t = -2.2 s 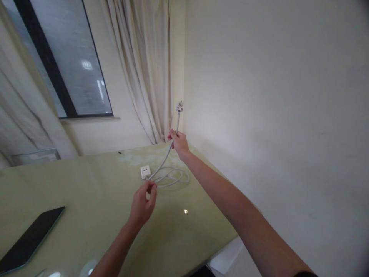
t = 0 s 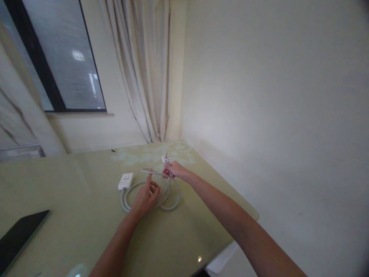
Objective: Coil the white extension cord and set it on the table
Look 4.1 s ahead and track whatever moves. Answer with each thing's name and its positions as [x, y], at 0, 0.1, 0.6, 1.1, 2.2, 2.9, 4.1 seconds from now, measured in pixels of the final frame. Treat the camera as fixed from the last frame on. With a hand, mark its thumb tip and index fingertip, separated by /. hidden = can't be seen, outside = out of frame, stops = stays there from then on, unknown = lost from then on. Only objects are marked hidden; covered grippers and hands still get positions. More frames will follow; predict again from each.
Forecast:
white extension cord: [150, 185] [149, 187] [140, 202] [144, 200] [148, 186] [149, 186] [155, 187]
left hand: [159, 186]/[154, 171] [161, 184]/[154, 169] [164, 182]/[165, 172] [137, 166]/[133, 160] [148, 188]/[142, 184] [143, 189]/[147, 185] [148, 157]/[149, 162]
right hand: [162, 163]/[164, 169] [159, 170]/[161, 175] [156, 174]/[154, 187] [181, 164]/[177, 168] [150, 166]/[151, 171] [159, 181]/[160, 185] [155, 198]/[159, 199]

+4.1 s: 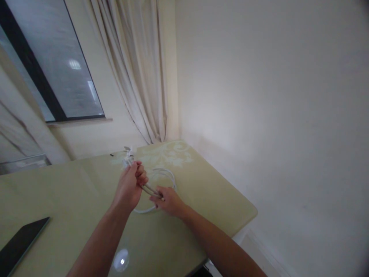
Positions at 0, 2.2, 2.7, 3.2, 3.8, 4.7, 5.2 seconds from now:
white extension cord: [149, 189] [152, 186] [163, 196] [154, 201] [158, 193] [153, 207] [153, 213]
left hand: [139, 159]/[140, 165] [100, 182]/[102, 188] [104, 187]/[110, 190] unknown
right hand: [150, 200]/[155, 201] [217, 146]/[217, 146] [208, 150]/[204, 147] [188, 151]/[184, 151] [189, 159]/[186, 165] [168, 180]/[171, 188] [183, 159]/[182, 171]

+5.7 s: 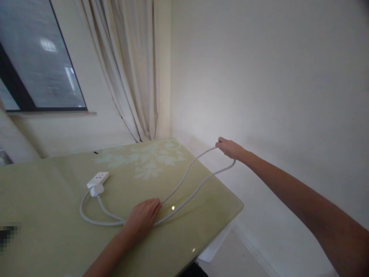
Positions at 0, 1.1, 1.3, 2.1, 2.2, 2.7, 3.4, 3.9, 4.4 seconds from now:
white extension cord: [163, 204] [157, 213] [157, 206] [149, 215] [150, 215] [143, 221] [151, 210] [141, 225] [139, 216]
left hand: [160, 206]/[159, 211] [155, 215]/[149, 222] [150, 208]/[145, 218] [153, 217]/[144, 223] [160, 217]/[153, 220] [111, 196]/[101, 196] [105, 197]/[98, 198] [106, 195]/[104, 201] [99, 191]/[104, 192]
right hand: [219, 148]/[215, 149] [190, 161]/[189, 160] [175, 207]/[169, 193] [198, 169]/[188, 166] [191, 169]/[181, 164] [143, 230]/[143, 221] [123, 212]/[128, 209] [121, 162]/[122, 166] [114, 181]/[114, 186]

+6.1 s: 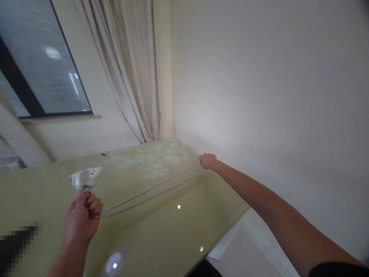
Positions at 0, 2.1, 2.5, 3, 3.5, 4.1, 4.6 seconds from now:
white extension cord: [143, 196] [150, 193] [153, 195] [152, 191] [147, 201] [141, 199] [138, 198]
right hand: [201, 165]/[199, 163] [203, 158]/[201, 160] [208, 162]/[206, 158] [247, 176]/[247, 166] [214, 160]/[218, 164] [222, 152]/[224, 152] [204, 163]/[202, 159]

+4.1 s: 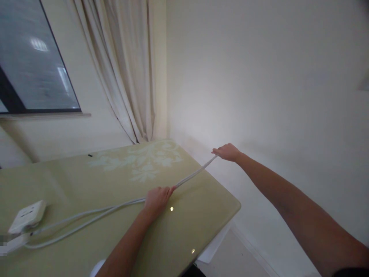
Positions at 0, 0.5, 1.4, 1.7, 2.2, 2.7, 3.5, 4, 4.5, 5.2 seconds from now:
white extension cord: [128, 203] [125, 202] [144, 186] [143, 187] [141, 185] [139, 182] [131, 164] [132, 169] [138, 167] [142, 178]
left hand: [170, 192]/[171, 191] [160, 196]/[158, 184] [79, 214]/[90, 204] [84, 203]/[87, 199] [87, 199]/[89, 203] unknown
right hand: [213, 154]/[216, 154] [195, 165]/[194, 161] [165, 181]/[166, 177] [136, 190]/[138, 183] [144, 177]/[147, 177] [156, 169]/[157, 174] [178, 130]/[176, 130] [196, 126]/[197, 126] [195, 130]/[194, 134] [200, 164]/[200, 151]

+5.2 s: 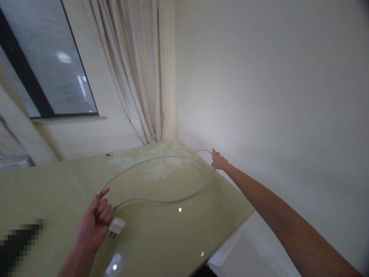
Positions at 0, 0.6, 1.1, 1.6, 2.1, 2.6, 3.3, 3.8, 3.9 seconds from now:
white extension cord: [156, 177] [153, 184] [160, 195] [157, 181] [156, 168] [154, 173] [148, 176] [138, 170] [142, 172]
left hand: [101, 193]/[108, 190] [88, 198]/[94, 189] [107, 195]/[114, 190] [118, 196]/[122, 190] [122, 171]/[126, 168] [156, 166]/[159, 160] [146, 168]/[150, 171] [125, 171]/[127, 173] [134, 172]/[137, 175]
right hand: [211, 164]/[210, 152] [200, 177]/[193, 165] [177, 174]/[178, 171] [180, 157]/[182, 159] [176, 145]/[174, 151] [158, 172]/[160, 170] [162, 179]/[161, 181] [196, 166]/[194, 171] [196, 159]/[194, 164]

